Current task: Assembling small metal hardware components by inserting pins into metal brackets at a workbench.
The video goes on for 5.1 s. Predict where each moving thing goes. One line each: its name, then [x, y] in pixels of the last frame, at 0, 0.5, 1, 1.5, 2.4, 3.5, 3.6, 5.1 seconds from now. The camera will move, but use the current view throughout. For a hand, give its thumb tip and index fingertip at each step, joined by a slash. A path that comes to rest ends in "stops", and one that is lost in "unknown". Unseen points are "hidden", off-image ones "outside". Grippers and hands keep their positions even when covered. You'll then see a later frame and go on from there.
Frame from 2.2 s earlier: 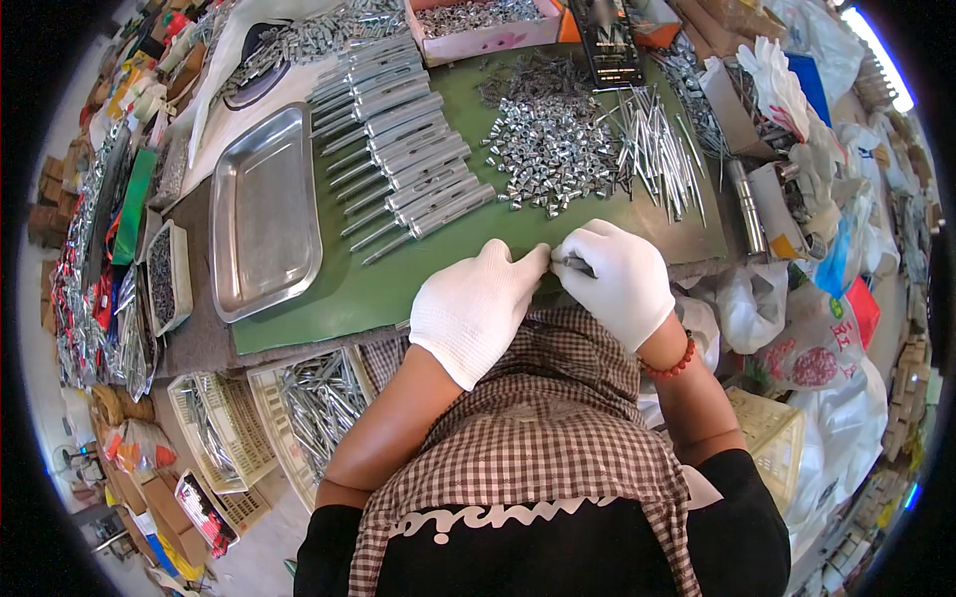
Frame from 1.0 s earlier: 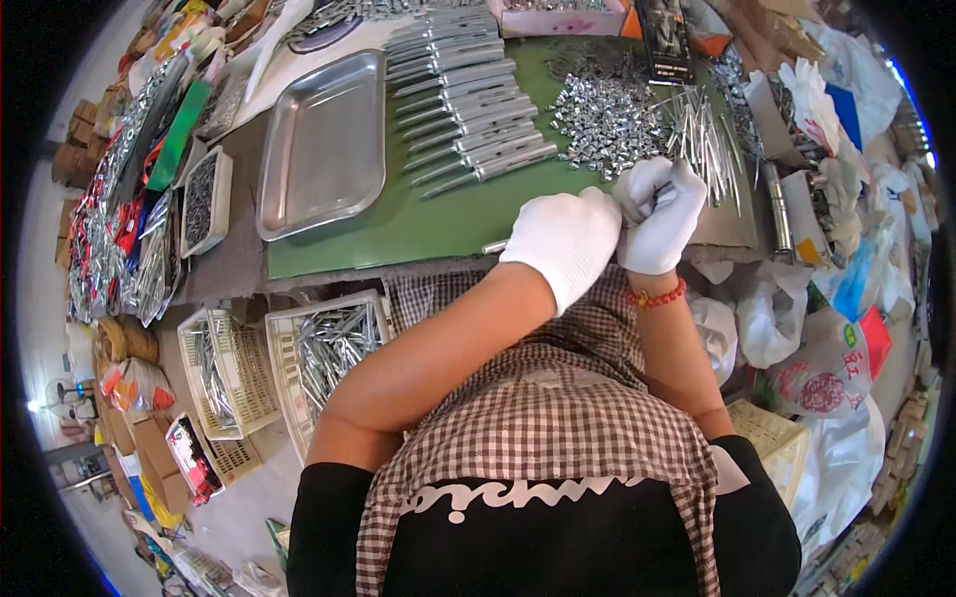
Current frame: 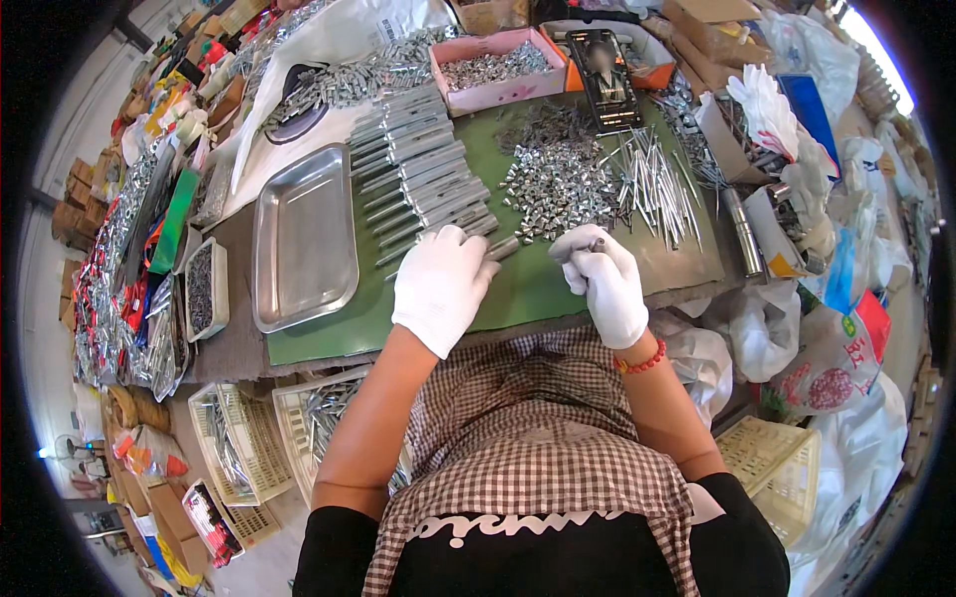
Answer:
short dark metal hand tool: [595, 246] [597, 255] [589, 259] [589, 269] [614, 267] [578, 296] [608, 271] [584, 287]
long metal bracket with pin: [494, 252] [489, 265] [520, 282] [537, 287] [548, 289] [548, 293] [553, 289] [557, 289]
left hand: [485, 264]/[476, 247] [488, 282]/[481, 263] [516, 300]/[514, 272] [528, 305]/[530, 271] [524, 302]/[537, 283] [532, 302]/[540, 283] [531, 302]/[540, 284] [538, 305]/[547, 280]
right hand: [579, 257]/[557, 254] [585, 258]/[560, 246] [577, 260]/[558, 266] [573, 277]/[573, 286] [597, 268]/[597, 256] [567, 290]/[570, 282] [588, 264]/[592, 254] [571, 291]/[577, 281]

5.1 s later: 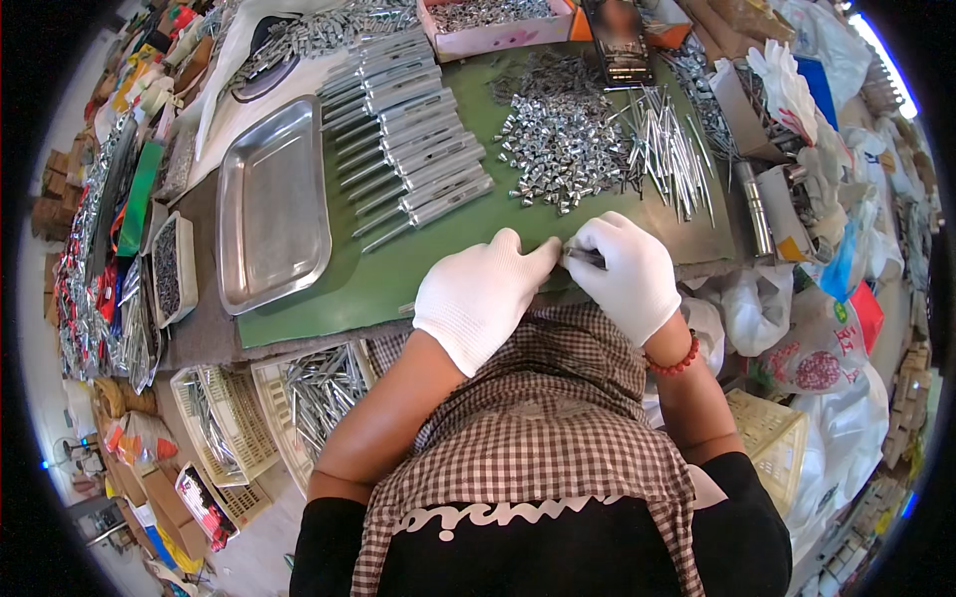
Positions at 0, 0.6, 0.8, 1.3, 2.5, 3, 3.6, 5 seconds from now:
short dark metal hand tool: [586, 257] [623, 209] [606, 225] [602, 227] [608, 221] [589, 219] [586, 236] [611, 207]
long metal bracket with pin: [439, 207] [439, 207] [439, 207] [439, 207] [469, 201] [541, 245] [534, 260] [544, 256]
left hand: [534, 275]/[545, 248] [536, 274]/[537, 258] [534, 275]/[538, 259] [536, 274]/[532, 264] [463, 221]/[455, 199] [522, 270]/[527, 234] [509, 273]/[531, 245] [515, 272]/[527, 252]
right hand: [571, 260]/[577, 250] [647, 174]/[607, 220] [628, 184]/[590, 242] [620, 186]/[584, 245] [582, 227]/[566, 219] [575, 226]/[548, 224] [566, 246]/[570, 252] [604, 206]/[605, 196]

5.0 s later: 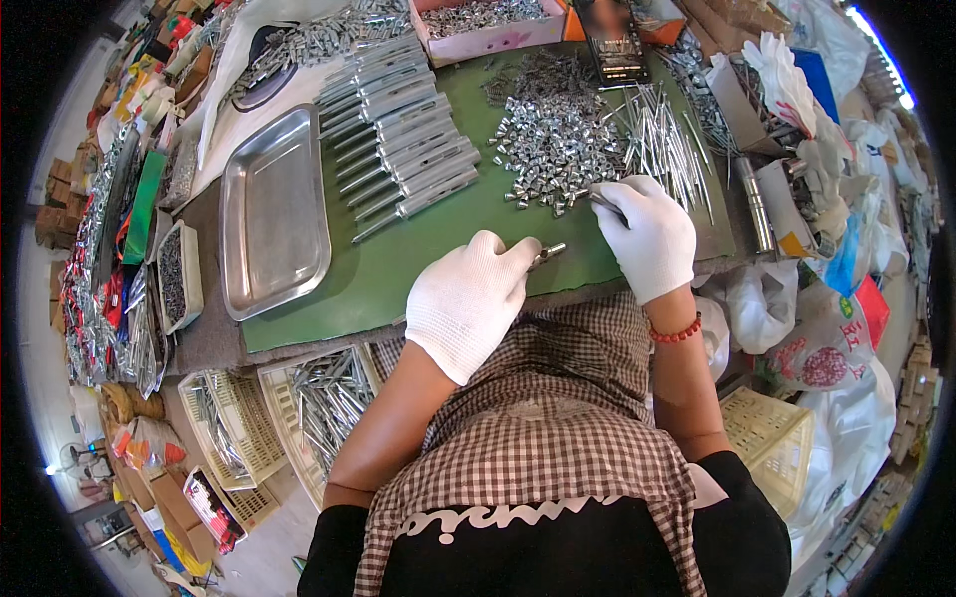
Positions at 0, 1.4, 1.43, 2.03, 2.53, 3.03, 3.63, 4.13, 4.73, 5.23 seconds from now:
short dark metal hand tool: [608, 206] [572, 259] [575, 255] [589, 216] [618, 209] [578, 213] [587, 224] [592, 232] [595, 241] [592, 241]
long metal bracket with pin: [541, 257] [541, 260] [542, 259] [537, 271] [363, 368] hidden hidden hidden hidden hidden
long metal bracket with pin: [427, 197] [427, 197] [427, 197] [427, 197] [427, 197] [438, 190] [535, 261] stops
left hand: [512, 273]/[525, 253] [520, 282]/[529, 251] [520, 281]/[529, 250] [524, 281]/[524, 267] [369, 375]/[358, 363] [438, 216]/[428, 194] [517, 287]/[521, 250] [515, 291]/[525, 246] [514, 282]/[540, 254] [520, 276]/[538, 253]
right hand: [602, 206]/[602, 195] [558, 260]/[569, 253] [558, 258]/[570, 250] [596, 195]/[558, 244] [633, 188]/[595, 229] [560, 223]/[533, 214] [573, 231]/[550, 228] [574, 241]/[574, 255] [576, 251]/[580, 265] [573, 250]/[582, 264]

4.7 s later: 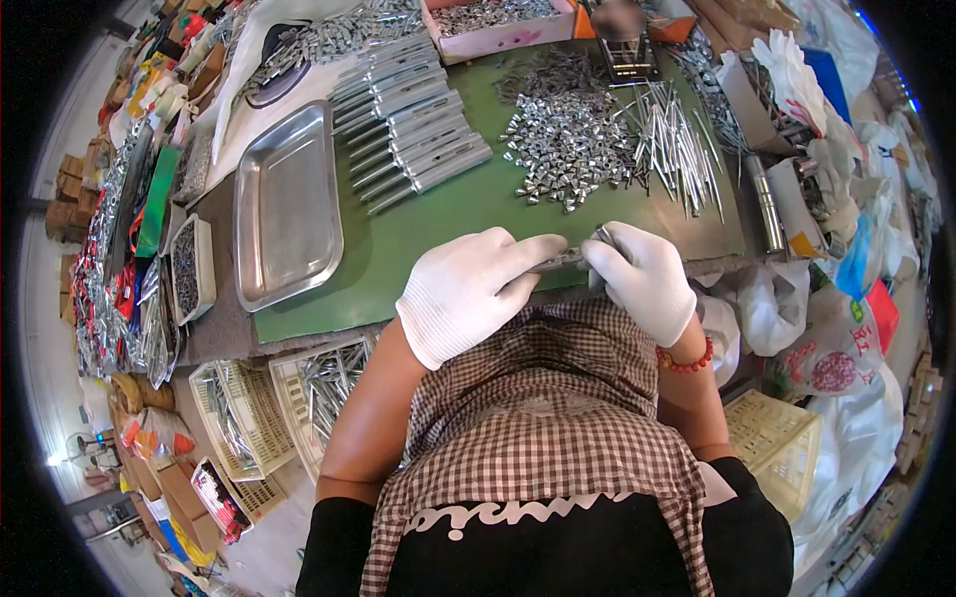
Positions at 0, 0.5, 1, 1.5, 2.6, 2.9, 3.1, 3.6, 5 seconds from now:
short dark metal hand tool: [605, 237] [602, 238] [611, 234] [604, 147] [635, 178] [616, 159] [645, 156] [739, 270] [633, 206]
long metal bracket with pin: [550, 261] [547, 261] [550, 260] [561, 252] [559, 253] [558, 253] [558, 250] [563, 252] [567, 251]
right hand: [586, 248]/[590, 262] [583, 246]/[592, 261] [586, 242]/[595, 251] [605, 153]/[608, 142] [624, 181]/[629, 169] [607, 167]/[613, 153] [630, 158]/[636, 149] [725, 273]/[730, 259] [620, 210]/[628, 200]

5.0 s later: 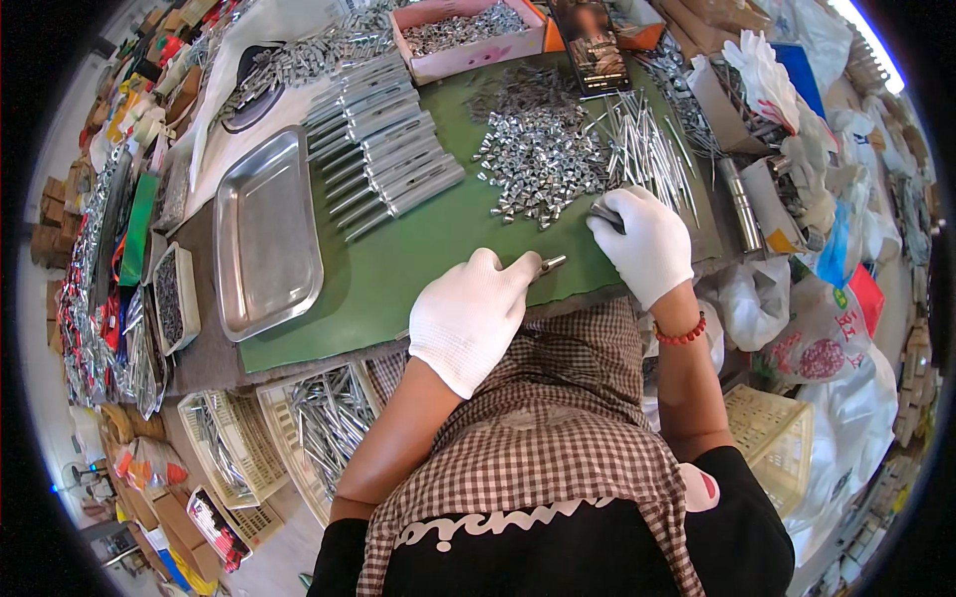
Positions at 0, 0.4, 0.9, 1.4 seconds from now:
short dark metal hand tool: [608, 216] [633, 222] [604, 189] [617, 222]
right hand: [595, 221]/[602, 211] [620, 226]/[622, 212] [598, 194]/[603, 185] [604, 222]/[609, 214]

